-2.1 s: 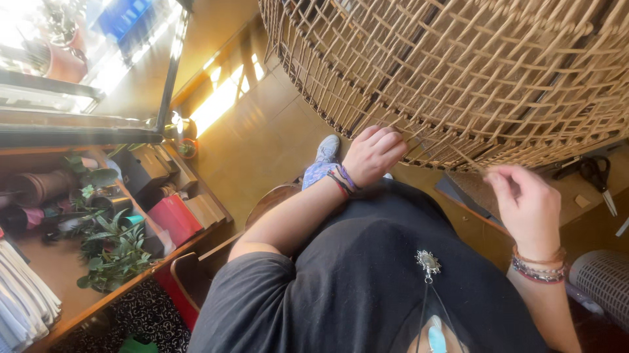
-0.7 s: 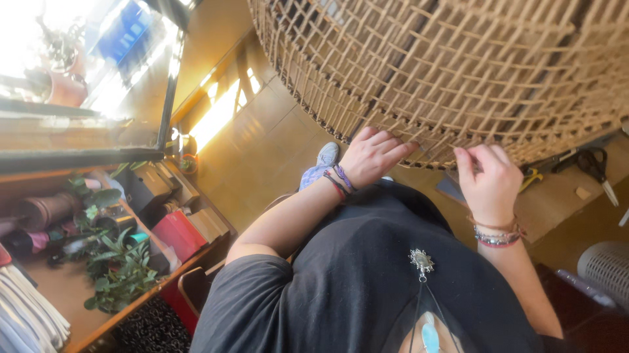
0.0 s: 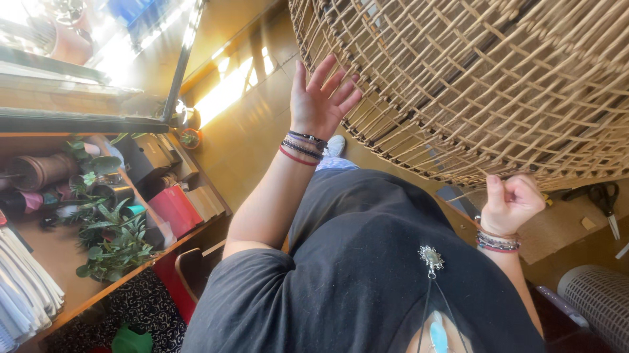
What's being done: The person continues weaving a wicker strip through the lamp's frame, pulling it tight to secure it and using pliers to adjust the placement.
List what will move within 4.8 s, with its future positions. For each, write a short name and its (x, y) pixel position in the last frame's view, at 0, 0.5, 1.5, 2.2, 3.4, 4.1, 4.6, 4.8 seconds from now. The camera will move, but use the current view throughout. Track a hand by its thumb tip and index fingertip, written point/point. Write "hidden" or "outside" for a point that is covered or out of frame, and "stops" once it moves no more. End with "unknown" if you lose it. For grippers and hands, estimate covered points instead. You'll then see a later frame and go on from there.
thin wicker strip: (484, 176) (488, 179) (490, 177) (495, 177) (511, 179) (504, 181) stops
left hand: (301, 62)/(334, 59) (295, 50)/(333, 56) (352, 108)/(373, 101) (373, 125)/(388, 113) (418, 142)/(427, 138) (409, 141)/(432, 141) (370, 127)/(402, 123) (368, 127)/(403, 124)
right hand: (493, 172)/(502, 204) (498, 177)/(506, 203) (498, 177)/(507, 205) (501, 175)/(504, 202) (520, 178)/(518, 183) (508, 179)/(512, 183) stops

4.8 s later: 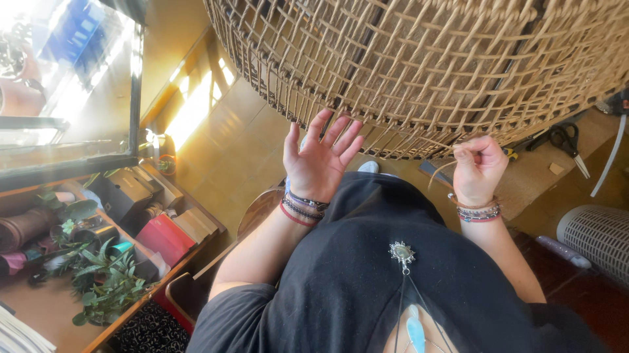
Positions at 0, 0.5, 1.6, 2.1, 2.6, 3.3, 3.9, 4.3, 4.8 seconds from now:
large woven wicker lampshade: (413, 64) (413, 64) outside outside outside outside (271, 15) stops
thin wicker strip: (449, 148) (449, 147) hidden (467, 166) (467, 166) (364, 140) (303, 124) (250, 85) (214, 58)
left hand: (293, 124)/(329, 113) (352, 132)/(376, 132) (411, 168)/(422, 153) (402, 144)/(401, 124) (293, 104)/(292, 85) (216, 33)/outside (195, 92)/(212, 74) (212, 116)/(221, 107) (169, 47)/(164, 45)
right hand: (454, 146)/(459, 147) (452, 143)/(457, 144) (473, 146)/(498, 99) outside outside outside (255, 111)/(258, 96) (248, 118)/(252, 119) (204, 79)/(209, 78)

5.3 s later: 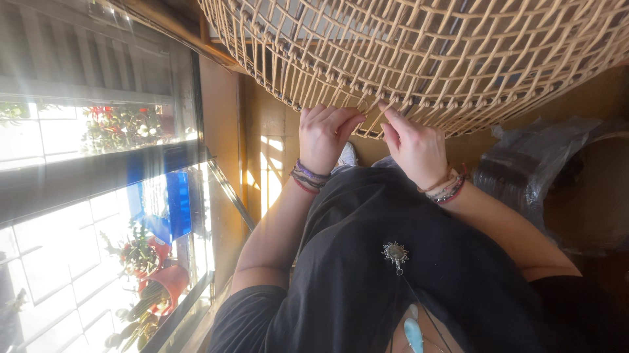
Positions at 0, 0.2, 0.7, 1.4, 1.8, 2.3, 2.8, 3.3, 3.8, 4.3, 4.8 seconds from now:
thin wicker strip: (362, 101) (365, 101) (372, 118) (371, 130) (361, 110) (381, 118) (393, 118) (429, 138) (413, 118) (442, 132) (429, 117)
left hand: (363, 119)/(358, 119) (364, 119)/(358, 118) (379, 163)/(378, 156) (389, 181)/(392, 177) (363, 127)/(357, 131) (379, 125)/(371, 122) (400, 122)/(389, 124) (433, 141)/(433, 133) (422, 125)/(412, 131) (461, 139)/(456, 135) (455, 124)/(448, 129)
right hand: (386, 127)/(381, 102) (387, 122)/(383, 117) (416, 136)/(411, 134) (389, 135)/(384, 114) (389, 133)/(382, 111) (407, 129)/(402, 130) (418, 138)/(415, 115) (456, 141)/(451, 141) (438, 130)/(435, 117) (487, 138)/(479, 139) (474, 134)/(466, 117)

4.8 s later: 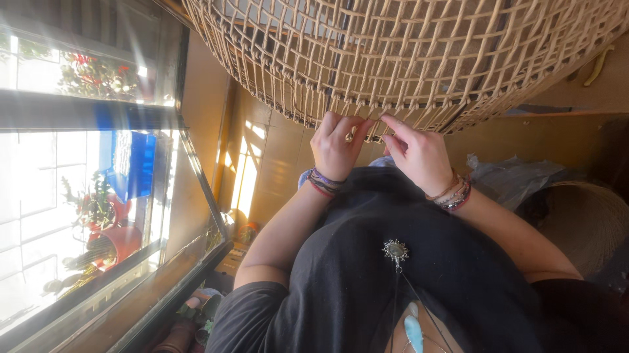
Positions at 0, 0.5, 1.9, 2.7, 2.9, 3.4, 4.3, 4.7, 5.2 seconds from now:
thin wicker strip: (374, 121) (377, 121) (413, 128) (416, 126) (437, 125) (438, 114) (455, 121) (451, 117) (452, 125)
left hand: (368, 123)/(361, 126) (374, 126)/(365, 124) (403, 132)/(396, 134) (404, 129)/(391, 125) (433, 130)/(433, 121) (433, 120)/(424, 126) (410, 151)/(412, 148) (337, 133)/(338, 116) (310, 141)/(325, 117)
right hand: (387, 137)/(381, 119) (393, 131)/(388, 129) (430, 133)/(427, 125) (432, 126)/(425, 128) (450, 127)/(444, 130) (447, 131)/(443, 115) (470, 119)/(467, 122) (458, 117)/(464, 115) (458, 120)/(463, 122)

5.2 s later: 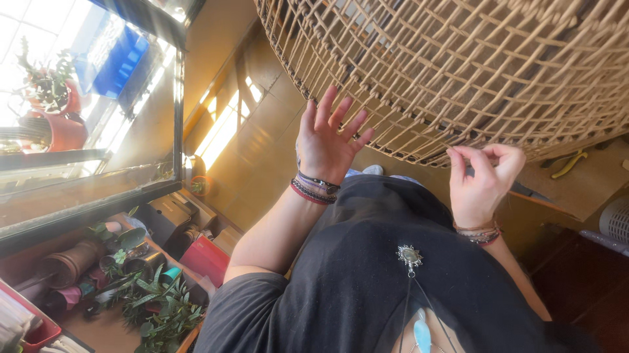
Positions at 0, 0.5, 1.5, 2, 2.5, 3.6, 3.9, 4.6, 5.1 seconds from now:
thin wicker strip: (444, 148) (444, 144) (449, 147) (449, 140) (461, 142) (455, 142) hidden hidden hidden
black-handled scissors: hidden hidden hidden hidden outside outside outside outside (395, 79)
left hand: (312, 101)/(336, 88) (307, 78)/(337, 80) (266, 42)/(310, 39) (344, 94)/(389, 103) (358, 124)/(386, 114) (421, 144)/(432, 136) (440, 150)/(448, 149) (473, 129)/(482, 124) (398, 82)/(406, 73)
right hand: (451, 145)/(455, 149) (454, 140)/(456, 146) (458, 146)/(464, 153) (458, 144)/(464, 145) (469, 147)/(474, 143) (460, 149)/(470, 150) (470, 155)/(477, 147) (471, 144)/(476, 138) (436, 142)/(443, 129)

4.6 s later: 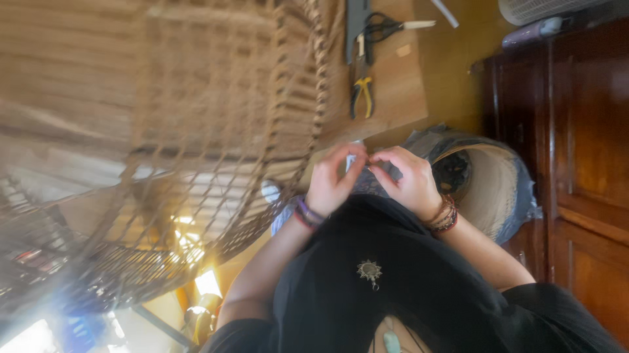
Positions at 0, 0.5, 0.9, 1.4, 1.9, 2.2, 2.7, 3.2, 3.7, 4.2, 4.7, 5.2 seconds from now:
thin wicker strip: hidden hidden hidden hidden hidden hidden (234, 205) (239, 202) (243, 198) stops
black-handled scissors: (395, 26) (317, 109) (296, 112) (320, 151) (390, 201) (286, 236) (259, 243) (248, 229) (253, 213) (252, 210) (254, 209) (260, 229)
left hand: (363, 158)/(370, 150) (314, 117)/(318, 105) (300, 126)/(296, 116) (321, 140)/(336, 137) (389, 199)/(401, 195) (279, 250)/(288, 238) (232, 216)/(230, 205) (235, 209)/(236, 196) (239, 204)/(241, 194) (239, 202)/(241, 194) (238, 202)/(242, 194) (235, 197)/(237, 196)
right hand: (374, 167)/(375, 161) (365, 160)/(367, 145) (347, 133)/(337, 130) (357, 178)/(351, 164) (396, 232)/(392, 211) (310, 266)/(312, 250) (264, 263)/(271, 250) (246, 239)/(253, 233) (247, 221)/(257, 219) (246, 220)/(254, 216) (248, 219)/(258, 215) (259, 243)/(268, 241)

